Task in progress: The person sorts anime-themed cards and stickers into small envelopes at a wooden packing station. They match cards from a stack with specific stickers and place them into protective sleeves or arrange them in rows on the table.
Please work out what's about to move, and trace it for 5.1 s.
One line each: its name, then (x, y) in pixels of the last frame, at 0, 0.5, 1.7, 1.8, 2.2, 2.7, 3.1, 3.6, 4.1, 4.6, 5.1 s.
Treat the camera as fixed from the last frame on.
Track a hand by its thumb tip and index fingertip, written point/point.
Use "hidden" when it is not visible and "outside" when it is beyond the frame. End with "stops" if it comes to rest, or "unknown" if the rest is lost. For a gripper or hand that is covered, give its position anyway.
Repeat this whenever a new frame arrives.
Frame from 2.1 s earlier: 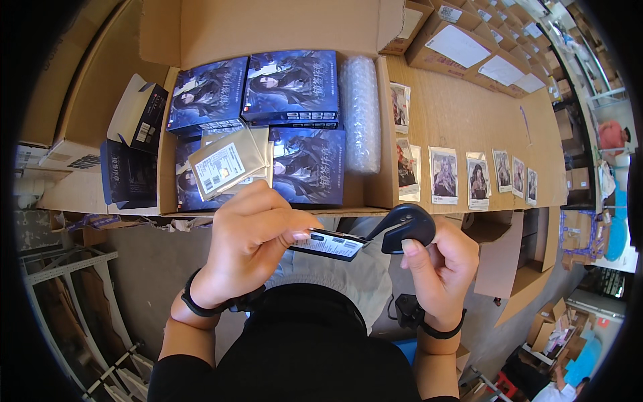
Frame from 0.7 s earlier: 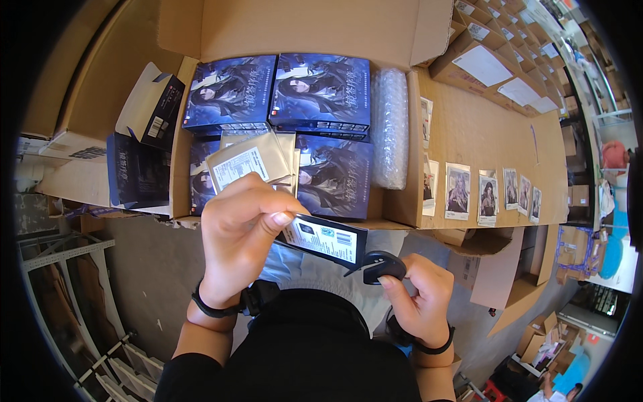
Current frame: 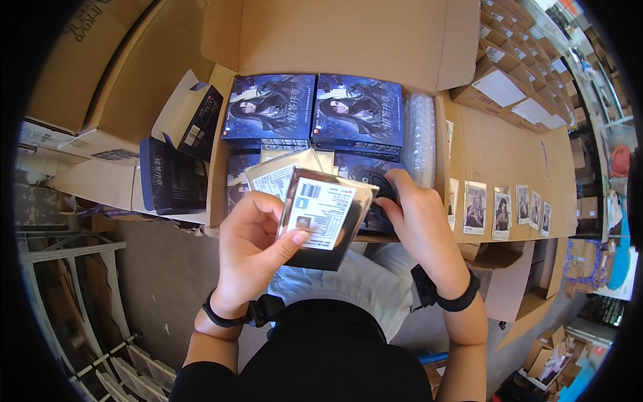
foil pouch with white label: (323, 219) (387, 261) (423, 318) (420, 318) (403, 293) (421, 245) (424, 231) (424, 235) (439, 247) hidden hidden
anime character card with white border: hidden hidden hidden hidden (456, 291) (474, 233) (456, 242) (451, 247) (461, 253) (500, 248) (517, 204)
left hand: (304, 233)/(284, 216) (361, 269)/(351, 254) (404, 350)/(444, 294) (404, 349)/(439, 296) (416, 316)/(417, 295) (423, 223)/(439, 216) (440, 234)/(446, 222) (446, 245)/(446, 222) (460, 265)/(458, 238) (476, 272)/(474, 242) (471, 266)/(465, 237)
right hand: (387, 200)/(393, 177) (434, 256)/(435, 245) (444, 315)/(453, 310) (439, 319)/(447, 312) (493, 279)/(500, 278) (493, 263)/(491, 260) (453, 274)/(451, 270) (460, 268)/(463, 263) (453, 273)/(454, 262) (482, 268)/(483, 262) (527, 220)/(525, 219)

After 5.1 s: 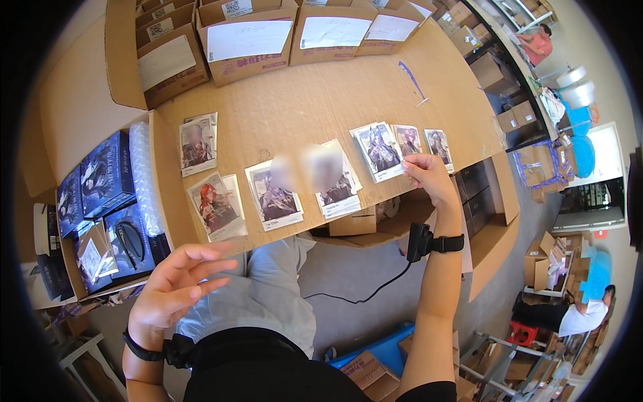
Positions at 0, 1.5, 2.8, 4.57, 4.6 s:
black letter opener: (130, 242) (129, 240) (111, 292) (144, 290) (143, 296)
anime character card with white border: (380, 151) (319, 161) stops
foil pouch with white label: (93, 256) (92, 254) (85, 280) (110, 293) (114, 298)
left hand: (202, 293)/(212, 252) (102, 268)/(83, 246) (94, 296)/(92, 303) (99, 310)/(79, 237) (104, 305)/(91, 243)
right hand: (403, 164)/(402, 164) (140, 262)/(138, 223) (111, 286)/(122, 289) (149, 298)/(153, 292) (147, 302)/(152, 295)

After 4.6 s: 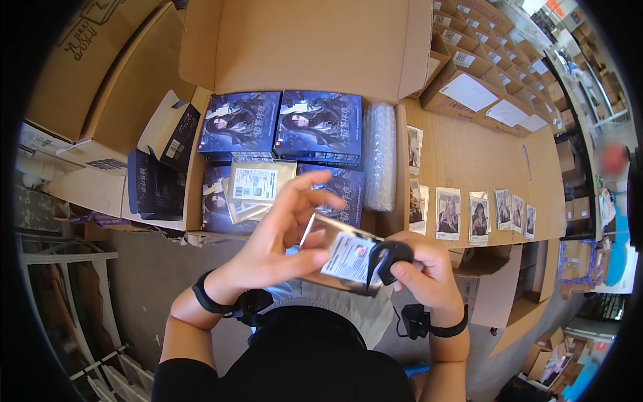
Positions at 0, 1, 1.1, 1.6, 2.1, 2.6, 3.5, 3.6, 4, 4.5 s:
black letter opener: (389, 261) (440, 232) (433, 234) (435, 230) (429, 230) (433, 228) (427, 225) (420, 227) (395, 236) (394, 237)
foil pouch with white label: (342, 255) (350, 262) (348, 260) (349, 266) (348, 264) (346, 260) (336, 252) (335, 250) (331, 235) (264, 163)
left hand: (324, 260)/(333, 187) (335, 261)/(341, 250) (333, 260)/(340, 249) (333, 264)/(340, 252) (336, 266)/(337, 255) (331, 257)/(332, 250) (321, 228)/(327, 232) (319, 224)/(326, 229) (306, 205)/(317, 208) (218, 160)/(231, 149)
right hand: (390, 268)/(383, 263) (438, 244)/(425, 242) (433, 245)/(422, 243) (435, 243)/(420, 243) (427, 243)/(413, 241) (433, 239)/(416, 234) (424, 236)/(413, 238) (419, 238)/(407, 238) (394, 246)/(385, 251) (388, 246)/(384, 246)

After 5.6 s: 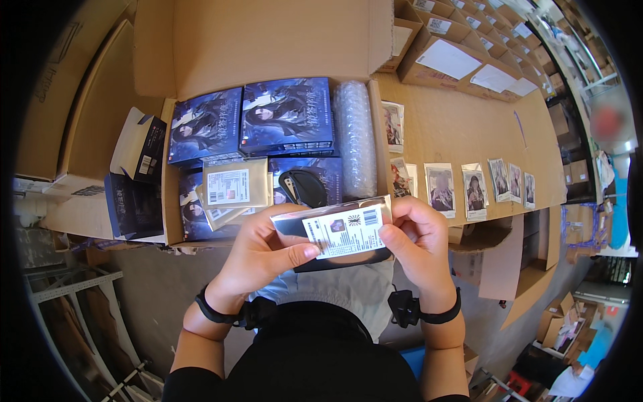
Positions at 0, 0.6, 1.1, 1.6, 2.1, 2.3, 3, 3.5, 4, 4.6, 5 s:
foil pouch with white label: (334, 233) (363, 239) (366, 235) (367, 237) (366, 235) (365, 235) (362, 235) (319, 209) (355, 206) (434, 259) (429, 267)
purple-toned anime character card: hidden hidden hidden hidden hidden hidden hidden (410, 215) (424, 204) (433, 263) (438, 257)
left hand: (315, 249)/(318, 218) (344, 251)/(347, 220) (348, 244)/(350, 214) (347, 245)/(351, 219) (345, 243)/(349, 217) (347, 244)/(351, 218) (346, 248)/(349, 223) (305, 220)/(300, 184) (328, 229)/(344, 216) (424, 270)/(426, 270) (427, 259)/(427, 264)
right hand: (378, 227)/(378, 221) (417, 220)/(395, 228) (413, 234)/(416, 222) (416, 239)/(406, 238) (419, 238)/(405, 236) (417, 238)/(404, 236) (411, 236)/(407, 233) (446, 222)/(442, 223) (449, 229)/(443, 227) (448, 281)/(443, 275) (459, 267)/(458, 261)

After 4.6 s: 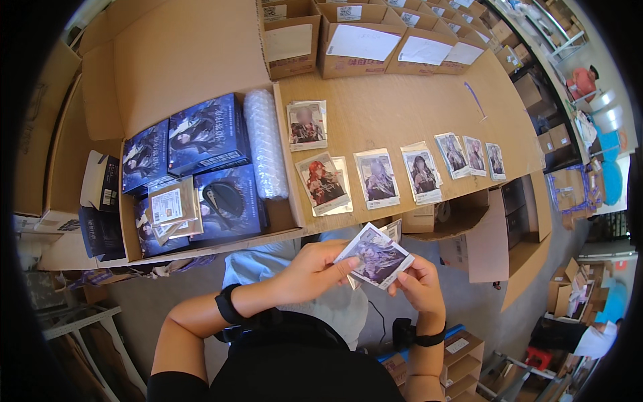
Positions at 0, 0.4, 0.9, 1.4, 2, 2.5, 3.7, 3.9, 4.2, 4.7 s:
foil pouch with white label: (370, 251) (369, 260) (377, 205) (369, 208) (380, 258) (365, 266) (360, 251) (375, 219) (376, 178) hidden
purple-toned anime character card: (375, 255) (381, 249) (416, 221) (405, 211) (429, 246) (381, 252) (364, 246) (385, 216) (383, 176) (381, 180)
left hand: (357, 264)/(364, 263) (362, 252)/(368, 258) (356, 232)/(365, 200) (354, 232)/(358, 206) (357, 256)/(370, 233) (353, 234)/(366, 219) (353, 246)/(360, 222) (340, 256)/(348, 216) (296, 263)/(310, 223) (280, 255)/(294, 222)
right hand: (400, 274)/(393, 267) (411, 256)/(410, 251) (410, 252)/(412, 251) (404, 243)/(408, 244) (450, 258)/(447, 252) (414, 252)/(413, 246) (390, 259)/(388, 251) (404, 233)/(402, 225) (399, 195)/(400, 189) (402, 196)/(406, 188)

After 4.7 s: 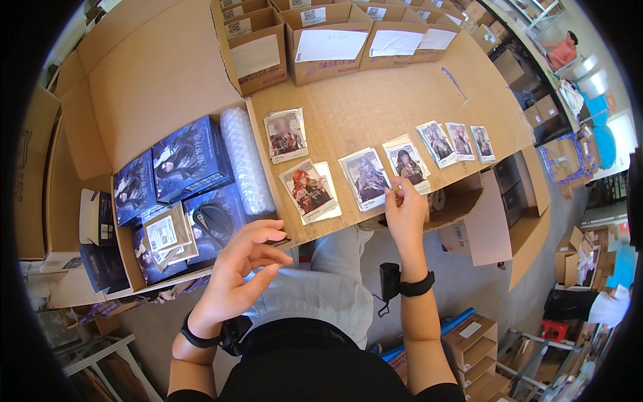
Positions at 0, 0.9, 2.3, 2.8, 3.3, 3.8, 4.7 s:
black letter opener: (213, 221) hidden (214, 220) (219, 228) (208, 236) (221, 229) (273, 197)
foil pouch with white label: (166, 230) (166, 230) (176, 231) (187, 233) (180, 242) (209, 205) (233, 251)
left hand: (272, 269)/(281, 236) (207, 254)/(208, 226) (173, 250)/(149, 220) (174, 250)/(155, 224) (167, 245)/(162, 244) (193, 245)/(193, 232) (209, 249)/(211, 237)
right hand: (390, 193)/(393, 184) (394, 201)/(399, 195) (226, 238)/(230, 204) (224, 239)/(237, 222) (212, 238)/(224, 229) (224, 230)/(228, 230) (281, 204)/(279, 174)

